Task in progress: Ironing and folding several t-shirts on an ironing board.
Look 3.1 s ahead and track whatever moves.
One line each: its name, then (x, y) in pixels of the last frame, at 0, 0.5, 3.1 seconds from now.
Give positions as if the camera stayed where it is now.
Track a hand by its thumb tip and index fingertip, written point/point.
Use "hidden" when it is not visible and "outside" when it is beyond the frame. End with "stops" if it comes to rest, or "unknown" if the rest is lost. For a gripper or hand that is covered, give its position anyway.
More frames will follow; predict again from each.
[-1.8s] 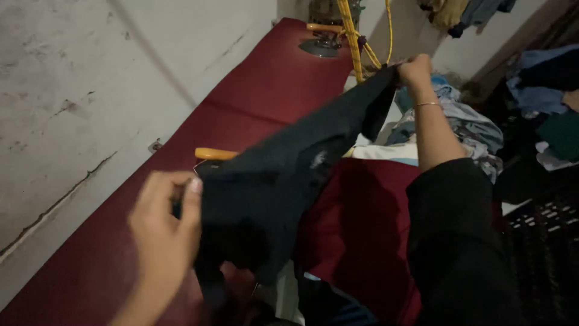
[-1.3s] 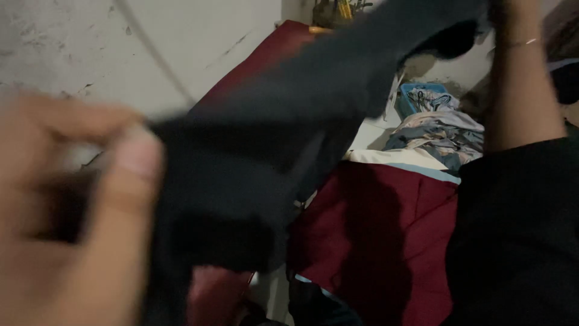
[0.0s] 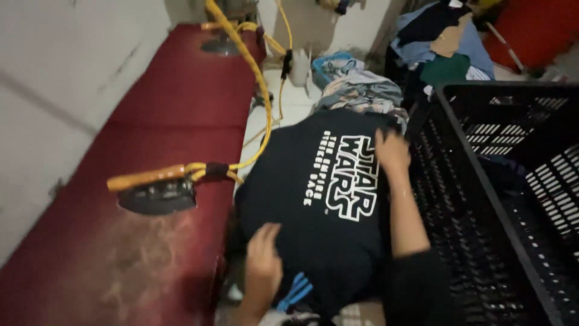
black Star Wars t-shirt: (317, 204) (314, 210) (318, 176)
left hand: (273, 252)/(276, 225) (245, 247)/(238, 229) unknown
right hand: (378, 132)/(390, 133) (395, 192)/(406, 185) (355, 257)/(372, 230)

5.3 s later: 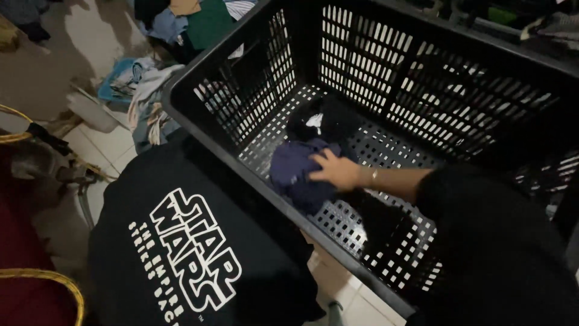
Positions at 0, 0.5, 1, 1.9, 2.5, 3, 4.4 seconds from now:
black boxer shorts: (380, 222) hidden hidden outside outside outside outside
blue garment with white print: (299, 172) (237, 7) hidden hidden hidden hidden hidden
dark navy garment: hidden (248, 78) (254, 271) hidden hidden hidden hidden
black garment with white label: (324, 120) (301, 5) (269, 313) hidden hidden hidden hidden
right hand: (333, 193)/(306, 179) (286, 20)/outside unknown

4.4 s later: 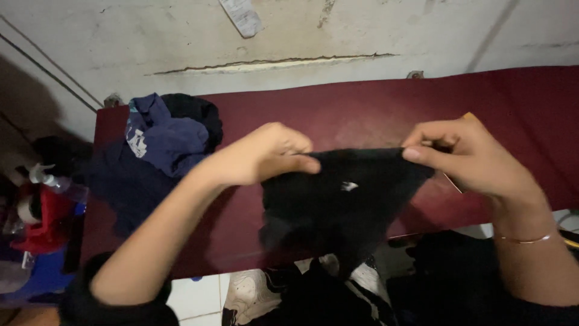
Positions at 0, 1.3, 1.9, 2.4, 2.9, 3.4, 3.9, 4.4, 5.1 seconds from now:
black boxer shorts: (335, 199) (325, 233) (297, 207) (345, 252) (316, 185) (345, 241) (255, 216) (297, 180) (332, 172)
right hand: (411, 155)/(406, 158) (341, 241)/(329, 223) (412, 207)/(411, 204) (346, 262)/(342, 262) (365, 270)/(363, 268) unknown

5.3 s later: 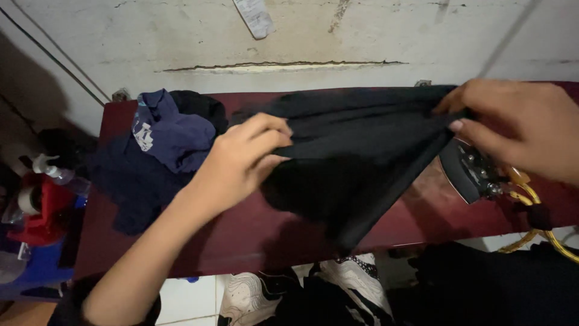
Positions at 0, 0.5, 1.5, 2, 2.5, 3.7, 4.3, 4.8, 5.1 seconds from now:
black boxer shorts: (353, 158) (330, 153) (349, 166) (358, 161) (369, 271) (314, 255) (338, 224) (291, 165) (256, 171)
left hand: (281, 165)/(281, 146) (265, 153)/(242, 147) (277, 179)/(267, 175) (198, 143)/(191, 129) (209, 275)/(192, 274) (319, 245)/(316, 212) (351, 204)/(350, 201) (264, 134)/(258, 125) (238, 127)/(234, 129)
right hand: (459, 126)/(452, 113) (454, 152)/(468, 136) (494, 123)/(486, 104) (525, 138)/(521, 100) unknown

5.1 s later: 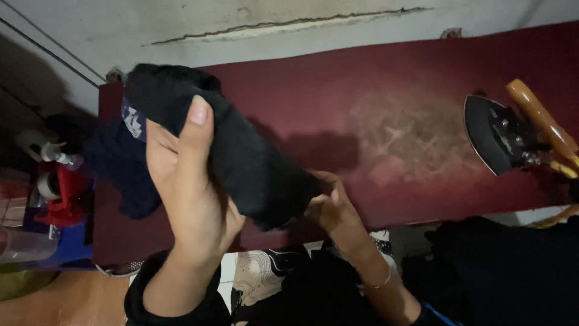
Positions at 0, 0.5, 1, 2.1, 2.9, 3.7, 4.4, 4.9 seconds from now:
black boxer shorts: (240, 154) (397, 71) (342, 144) (305, 124) (291, 147) stops
steam iron with orange handle: (505, 131) (505, 131) (505, 131) (505, 131) (513, 149) (373, 129) (314, 163) (277, 185)
left hand: (200, 106)/(198, 108) (288, 63)/(282, 52) (285, 184)/(275, 179) (285, 195)/(271, 175) (267, 205)/(243, 179) (184, 229)/(175, 217) (151, 237)/(150, 227) (134, 250)/(136, 240)
right hand: (335, 194)/(318, 176) (436, 151)/(445, 134) (521, 142)/(557, 126) (373, 117)/(370, 107) (534, 145)/(549, 126) (398, 125)/(398, 103) (336, 153)/(332, 137) (306, 185)/(294, 164)

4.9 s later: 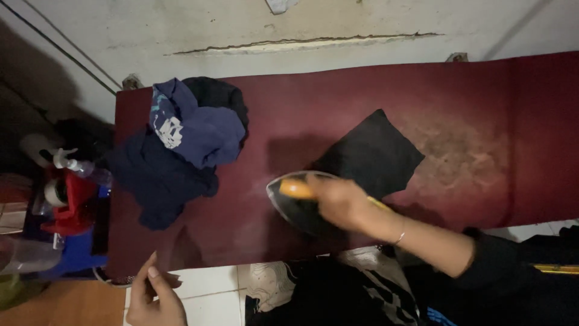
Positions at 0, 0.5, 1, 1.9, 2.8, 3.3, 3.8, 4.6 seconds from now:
black boxer shorts: (362, 163) (362, 163) (403, 193) outside outside outside outside hidden
blue garment with white print: (194, 127) (194, 127) (194, 127) hidden hidden hidden (192, 114) (350, 238)
black garment with white label: (222, 98) (222, 98) (222, 98) (222, 98) (222, 98) (222, 98) (222, 98) (244, 144)
steam iron with orange handle: (303, 199) (389, 168) (501, 156) stops
left hand: (154, 267)/(155, 257) (198, 276)/(198, 266) (310, 258)/(312, 240) (387, 247)/(402, 236) outside (416, 224)/(422, 180) (217, 153)/(216, 145) (279, 207)/(285, 179)
right hand: (325, 198)/(314, 178) (405, 168)/(404, 155) (518, 136)/(540, 108) outside outside outside (449, 297)/(457, 264) (364, 232)/(356, 216)

